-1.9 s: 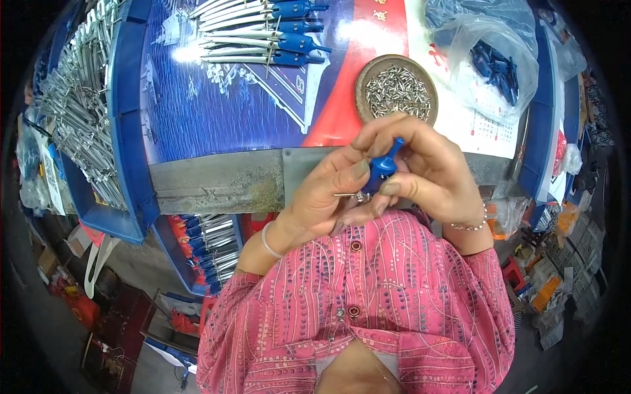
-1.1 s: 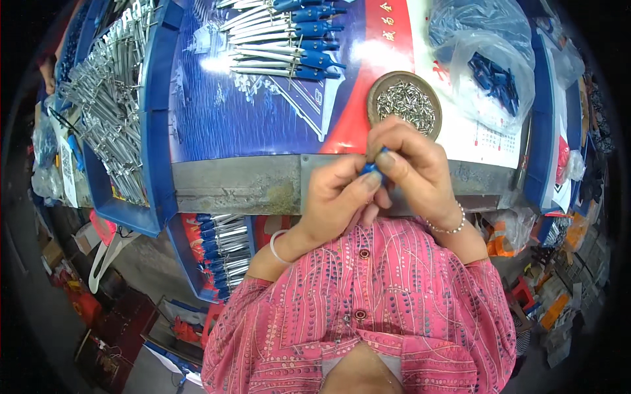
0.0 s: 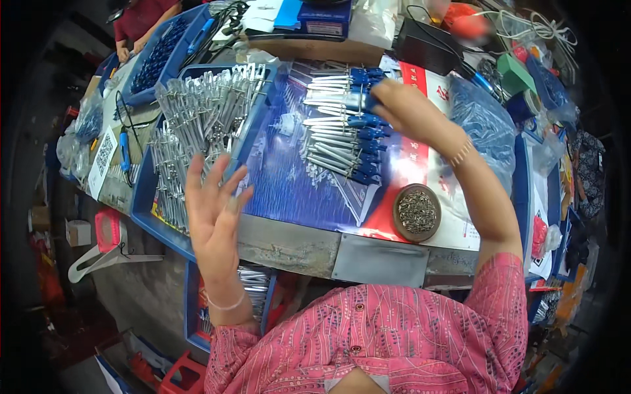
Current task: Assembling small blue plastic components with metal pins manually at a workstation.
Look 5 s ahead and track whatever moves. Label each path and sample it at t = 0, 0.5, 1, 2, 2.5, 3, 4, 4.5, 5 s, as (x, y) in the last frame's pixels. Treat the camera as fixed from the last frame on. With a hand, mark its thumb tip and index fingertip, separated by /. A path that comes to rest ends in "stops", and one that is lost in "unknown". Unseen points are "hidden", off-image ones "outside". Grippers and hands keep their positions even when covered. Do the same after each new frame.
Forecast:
metal compass legs with cross screw: hidden hidden hidden hidden (144, 205) (385, 256) (410, 258) (411, 262) (412, 257)
left hand: (237, 195)/(208, 156) (190, 244)/(189, 226) (176, 203)/(174, 194) (166, 197)/(157, 188) (151, 217)/(145, 207) (373, 270)/(379, 250) (407, 233)/(424, 241) (414, 239)/(425, 245) (411, 233)/(426, 246)
right hand: (382, 115)/(383, 104) (386, 122)/(380, 108) (389, 266)/(383, 256) (373, 266)/(365, 256) (371, 274)/(361, 261) (409, 244)/(400, 227) (430, 234)/(426, 240) (429, 244)/(429, 246) (433, 233)/(428, 238)

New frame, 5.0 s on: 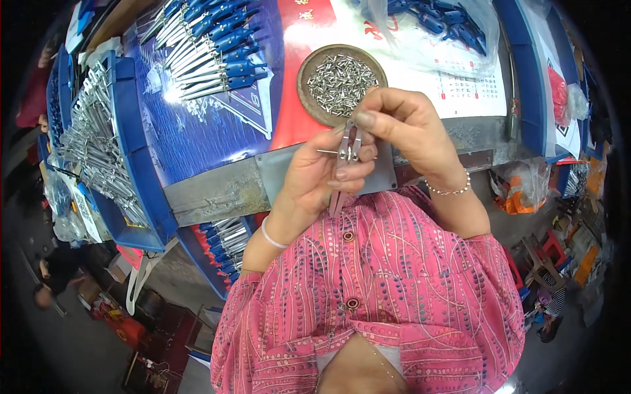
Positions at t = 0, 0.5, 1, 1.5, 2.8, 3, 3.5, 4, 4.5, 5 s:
metal compass legs with cross screw: (345, 163) (333, 161) (330, 162) (340, 165) (335, 170) (331, 170) (329, 172) (327, 174) (312, 177) (305, 179)
blue plastic compass head: hidden hidden (415, 38) (367, 108) (343, 127) (339, 126) (334, 130) (328, 131) (308, 136) (303, 139)
left hand: (335, 125)/(366, 137) (320, 126)/(352, 135) (321, 126)/(352, 135) (333, 126)/(368, 141) (320, 117)/(355, 129) (319, 118)/(354, 130) (315, 121)/(352, 135) (311, 124)/(344, 133) (290, 130)/(326, 137) (283, 134)/(319, 139)
right hand: (365, 116)/(362, 126) (441, 47)/(441, 39) (427, 49)/(423, 34) (394, 78)/(375, 77) (346, 95)/(336, 101) (341, 96)/(331, 102) (333, 96)/(325, 103) (325, 99)/(318, 106) (298, 108)/(291, 114) (296, 106)/(288, 114)

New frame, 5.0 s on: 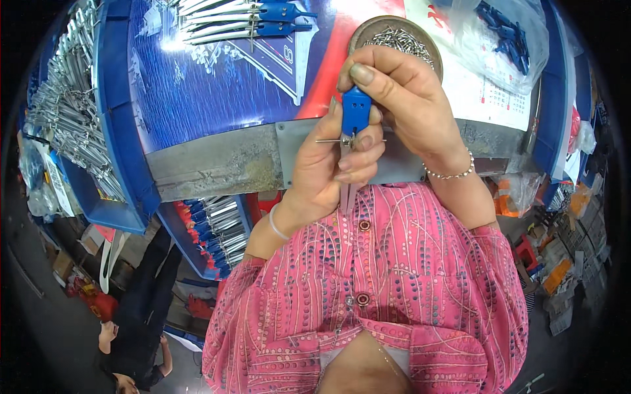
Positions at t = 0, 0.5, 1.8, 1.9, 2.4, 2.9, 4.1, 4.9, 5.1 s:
metal compass legs with cross screw: (348, 160) (353, 153) (347, 147) (346, 144) (353, 145) (360, 151) (345, 151) (348, 141) (348, 145)
blue plastic compass head: (355, 111) (362, 102) (355, 96) (353, 94) (364, 95) (372, 103) (357, 102) (352, 93) (352, 97)
small metal pin: hidden hidden hidden hidden (374, 113) (379, 108) (356, 97) (349, 90) (351, 94)
left hand: (326, 100)/(374, 116) (335, 92)/(381, 107) (333, 87)/(369, 106) (331, 85)/(368, 99) (336, 89)/(368, 102) (350, 101)/(376, 109) (333, 92)/(376, 106) (322, 84)/(369, 94) (320, 87)/(364, 101)
right hand: (360, 72)/(342, 78) (366, 66)/(346, 67) (432, 77)/(433, 69) (432, 83)/(428, 73) (393, 116)/(399, 108) (388, 120)/(397, 106) (408, 67)/(406, 48) (397, 94)/(395, 86) (394, 98)/(394, 85)

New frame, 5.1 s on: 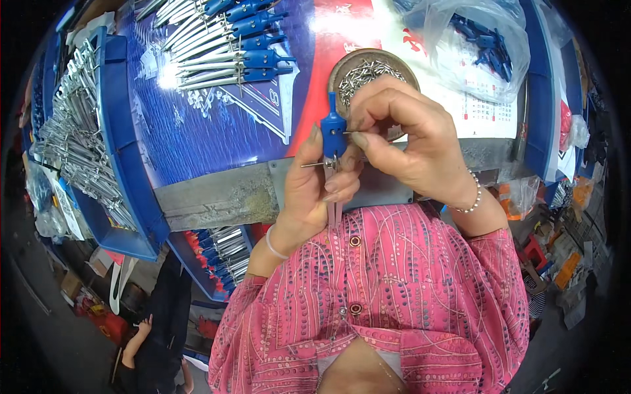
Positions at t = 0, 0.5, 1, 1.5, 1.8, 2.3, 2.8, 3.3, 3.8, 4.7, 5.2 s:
metal compass legs with cross screw: (332, 179) (338, 185) (346, 192) (351, 200) (356, 206) (344, 204) (356, 199) (315, 201) (273, 238) outside hidden
blue plastic compass head: (333, 134) (342, 143) (358, 148) (352, 151) (362, 136) (347, 142) (354, 158) (326, 153) (276, 63) outside hidden
small metal pin: (332, 132) (344, 138) (357, 144) hidden hidden hidden hidden (325, 148) hidden hidden hidden
small metal pin: (348, 133) (349, 145) (364, 146) hidden hidden hidden hidden (332, 150) hidden hidden hidden
left hand: (304, 128)/(345, 137) (318, 133)/(348, 139) (327, 127)/(374, 147) (348, 151)/(365, 150) (366, 142)/(375, 141) (351, 143)/(367, 149) (354, 159)/(369, 155) (307, 141)/(339, 143) (316, 187)/(312, 123) (184, 210)/(178, 185) (108, 216)/(104, 210)
right hand: (369, 134)/(367, 123) (371, 142)/(367, 124) (364, 117)/(350, 123) (363, 131)/(355, 136) (368, 122)/(360, 127) (354, 117)/(343, 123) (358, 138)/(352, 139) (328, 123)/(328, 127) (324, 202)/(293, 183) outside (327, 143)/(303, 125)

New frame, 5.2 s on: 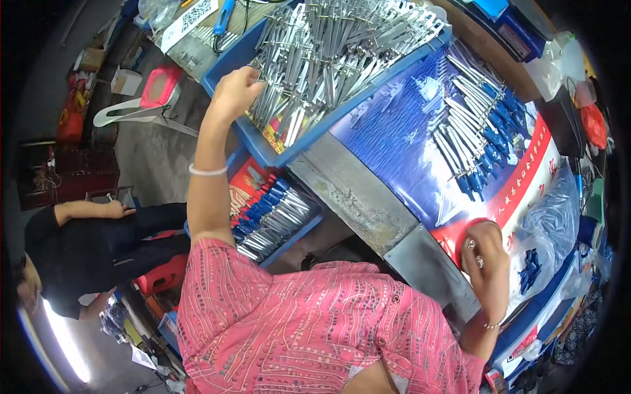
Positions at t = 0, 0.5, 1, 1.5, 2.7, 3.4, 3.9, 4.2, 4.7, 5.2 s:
metal compass legs with cross screw: hidden hidden (268, 43) (415, 247) (476, 285) (462, 281) (449, 277) stops
blue plastic compass head: hidden hidden hidden hidden hidden (495, 278) (481, 260) (471, 264) stops
left hand: (260, 81)/(258, 72) (255, 51)/(249, 43) (276, 44)/(265, 35) (418, 242)/(440, 194) (487, 270)/(484, 286) (474, 262)/(476, 283) (463, 256)/(468, 275) (463, 250)/(469, 277) (463, 249)/(469, 275) (466, 244)/(471, 270)
right hand: (472, 249)/(475, 233) (437, 279)/(441, 266) (426, 286)/(429, 273) (453, 274)/(460, 253) (519, 281)/(524, 274) (513, 273)/(507, 266) (501, 255)/(493, 249) (493, 258)/(483, 252) (494, 251)/(484, 251) (492, 249)/(482, 252)

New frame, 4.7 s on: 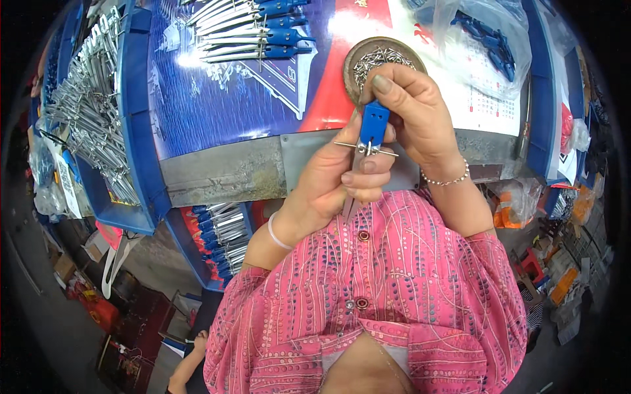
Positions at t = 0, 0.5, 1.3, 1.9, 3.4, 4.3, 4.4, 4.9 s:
metal compass legs with cross screw: (362, 167) (361, 168) (355, 161) (351, 155) (324, 150) (332, 161) (332, 161) (339, 167)
blue plastic compass head: (374, 124) (372, 124) (366, 116) (357, 112) (326, 104) (338, 116) (338, 116) (352, 128)
small metal pin: hidden hidden hidden hidden hidden (342, 119) (342, 120) (360, 130)
left hand: (350, 113)/(389, 134) (344, 104)/(390, 124) (339, 104)/(381, 123) (331, 105)/(373, 118) (303, 99)/(342, 108) (314, 111)/(346, 121) (315, 112)/(346, 123) (335, 138)/(351, 132)
right hand: (382, 78)/(371, 91) (374, 80)/(367, 95) (366, 72)/(362, 90) (354, 67)/(351, 85) (397, 79)/(393, 58) (356, 126)/(361, 113) (356, 126)/(361, 113) (364, 146)/(375, 129)

